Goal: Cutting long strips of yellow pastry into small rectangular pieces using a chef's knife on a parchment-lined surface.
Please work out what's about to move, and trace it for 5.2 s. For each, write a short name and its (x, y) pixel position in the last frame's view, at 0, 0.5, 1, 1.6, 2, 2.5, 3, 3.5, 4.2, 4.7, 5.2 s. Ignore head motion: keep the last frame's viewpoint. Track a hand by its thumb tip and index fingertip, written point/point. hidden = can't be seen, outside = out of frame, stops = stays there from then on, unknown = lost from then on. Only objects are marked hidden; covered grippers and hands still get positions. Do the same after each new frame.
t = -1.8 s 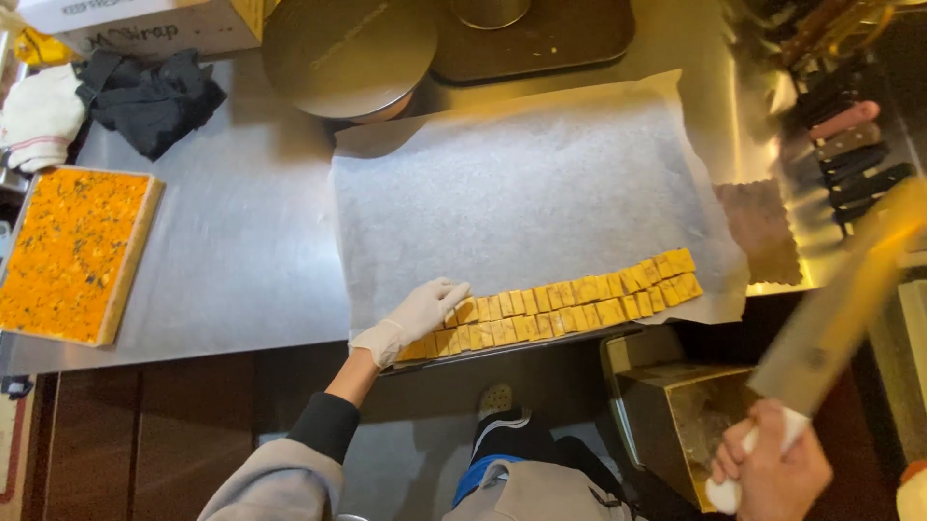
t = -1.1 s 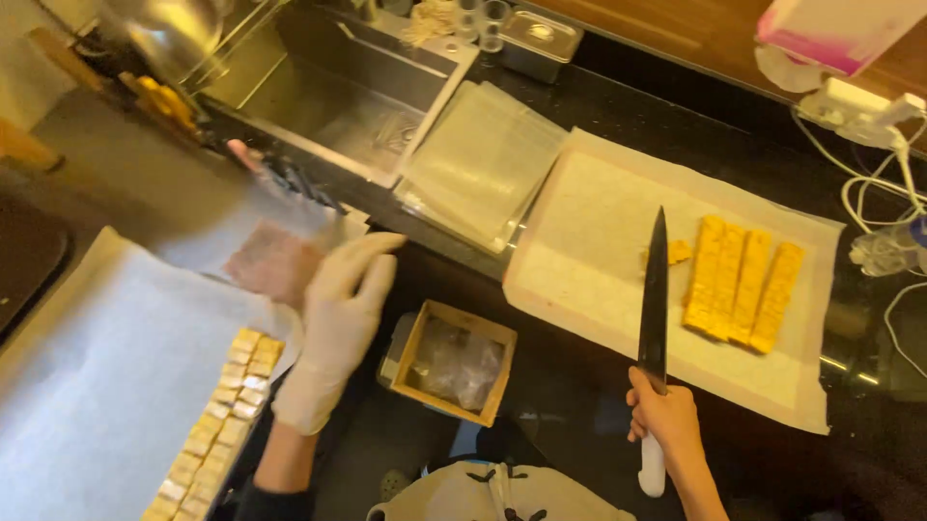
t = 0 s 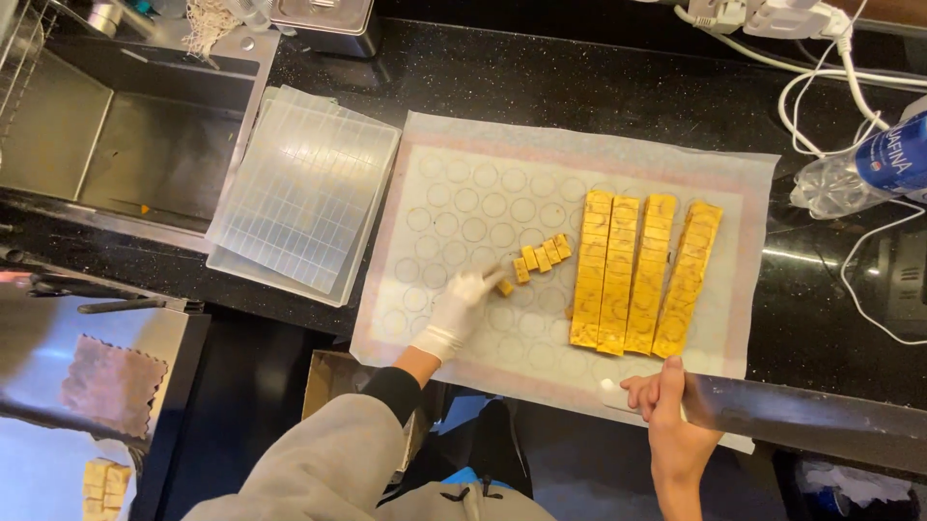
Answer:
chef's knife with white handle: (789, 414) (749, 365) (756, 370) (752, 368) (745, 372) (747, 381) (718, 363) (680, 343) (339, 362) outside outside
bunch of small yellow pastry pieces: (537, 260) (537, 258) (554, 248) (553, 247) (558, 244) (565, 245) (564, 247) (534, 233) (73, 504) outside outside
left hand: (476, 288)/(505, 269) (525, 284)/(514, 244) (570, 265)/(552, 231) (564, 267)/(545, 225) (568, 268)/(558, 225) (576, 255)/(557, 237) (577, 260)/(559, 240) (548, 231)/(542, 237) (41, 469)/(94, 475) outside outside
right hand: (674, 357)/(654, 411) (634, 365)/(634, 412) (641, 371)/(640, 417) (638, 370)/(637, 413) (636, 373)/(637, 417) (638, 381)/(637, 425) (618, 373)/(621, 415) (586, 363)/(592, 407) (309, 382)/(335, 416) outside outside

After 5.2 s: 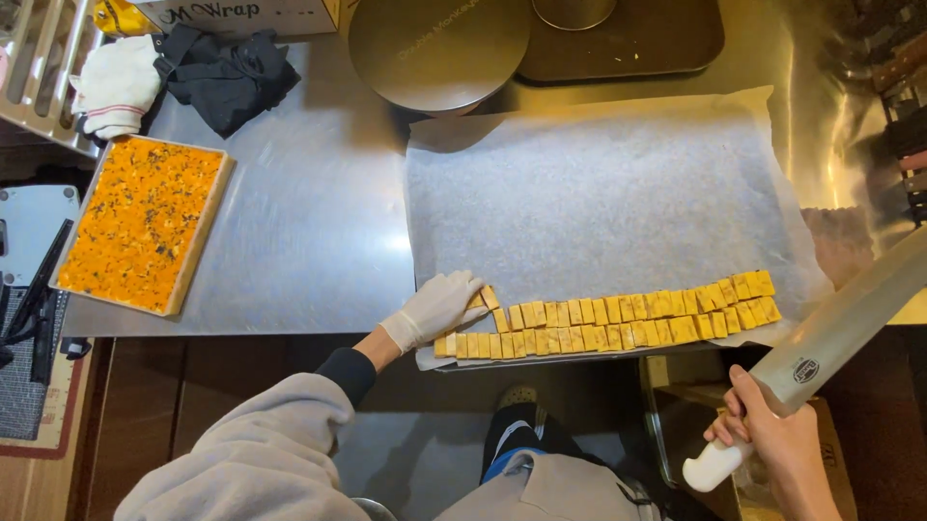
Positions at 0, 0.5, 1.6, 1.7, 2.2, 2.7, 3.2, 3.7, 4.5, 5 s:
chef's knife with white handle: (829, 336) (827, 360) (778, 347) (768, 350) hidden hidden hidden outside outside outside
bunch of small yellow pastry pieces: (479, 301) (482, 315) (466, 325) (465, 328) hidden hidden hidden hidden hidden hidden
left hand: (488, 309)/(479, 290) (500, 321)/(496, 301) (489, 296)/(474, 321) (487, 299)/(471, 322) (259, 409)/(272, 375) outside (500, 410)/(520, 368) outside outside outside
right hand: (726, 368)/(741, 412) (722, 380)/(731, 427) (684, 374)/(696, 421) (677, 376)/(689, 424) unknown

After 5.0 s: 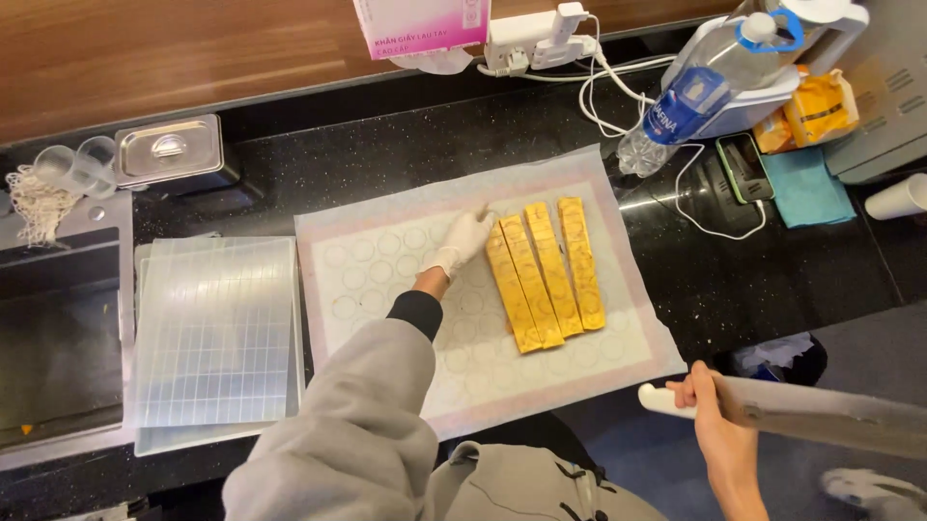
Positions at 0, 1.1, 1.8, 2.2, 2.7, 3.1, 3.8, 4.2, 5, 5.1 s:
chef's knife with white handle: (800, 414) (657, 266) (582, 326) (483, 326) (479, 331) (471, 322) (473, 331) (472, 335) (476, 337) (473, 327)
long yellow pastry strip: (511, 287) (473, 338) (423, 362) (428, 360) stops
left hand: (492, 213)/(487, 201) (506, 364)/(495, 330) (480, 342)/(456, 320) (481, 346)/(462, 321) (482, 347)/(463, 322) (485, 348)/(466, 325) (475, 351)/(455, 323) (476, 350)/(456, 323) (468, 355)/(449, 325) (465, 354)/(446, 326)
right hand: (699, 367)/(700, 408) (663, 296)/(660, 314) (590, 364)/(590, 393) (500, 362)/(506, 391) (496, 367)/(508, 392) (485, 360)/(497, 372) (488, 370)/(504, 390) stops

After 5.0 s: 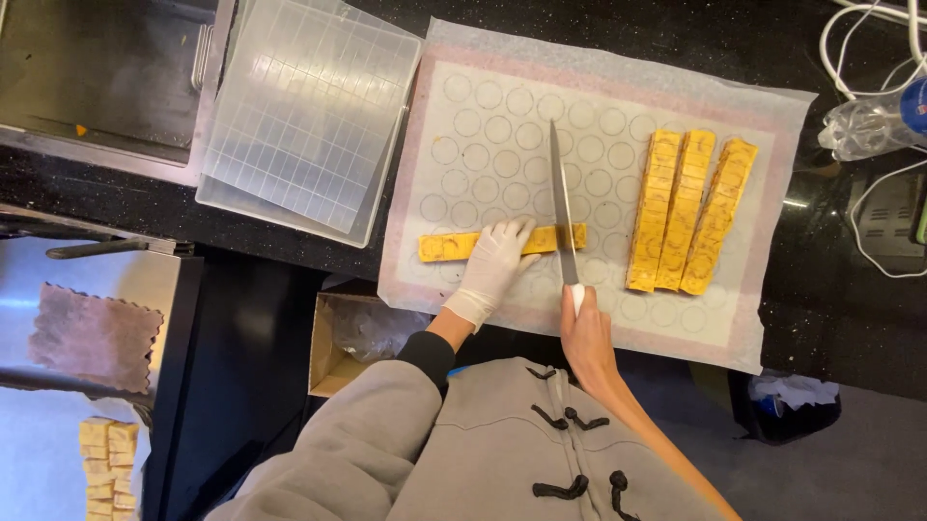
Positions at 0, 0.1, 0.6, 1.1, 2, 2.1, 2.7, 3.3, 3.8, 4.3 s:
chef's knife with white handle: (565, 246) (569, 235) (553, 233) (549, 242) (541, 227) (540, 227) (541, 253) (538, 253) (533, 232) (526, 234)
left hand: (538, 260)/(534, 221) (535, 258)/(531, 221) (537, 256)/(533, 220) (537, 257)/(535, 223) (527, 258)/(521, 224) (527, 257)/(521, 223) (527, 258)/(521, 224) (526, 256)/(520, 222) (515, 259)/(509, 224) (516, 258)/(509, 224)
right hand: (564, 291)/(570, 311) (567, 285)/(569, 307) (555, 280)/(559, 307) (551, 293)/(557, 314) (541, 277)/(549, 296) (540, 276)/(549, 297) (543, 304)/(553, 322) (542, 293)/(551, 309) (537, 278)/(546, 299) (530, 279)/(538, 299)

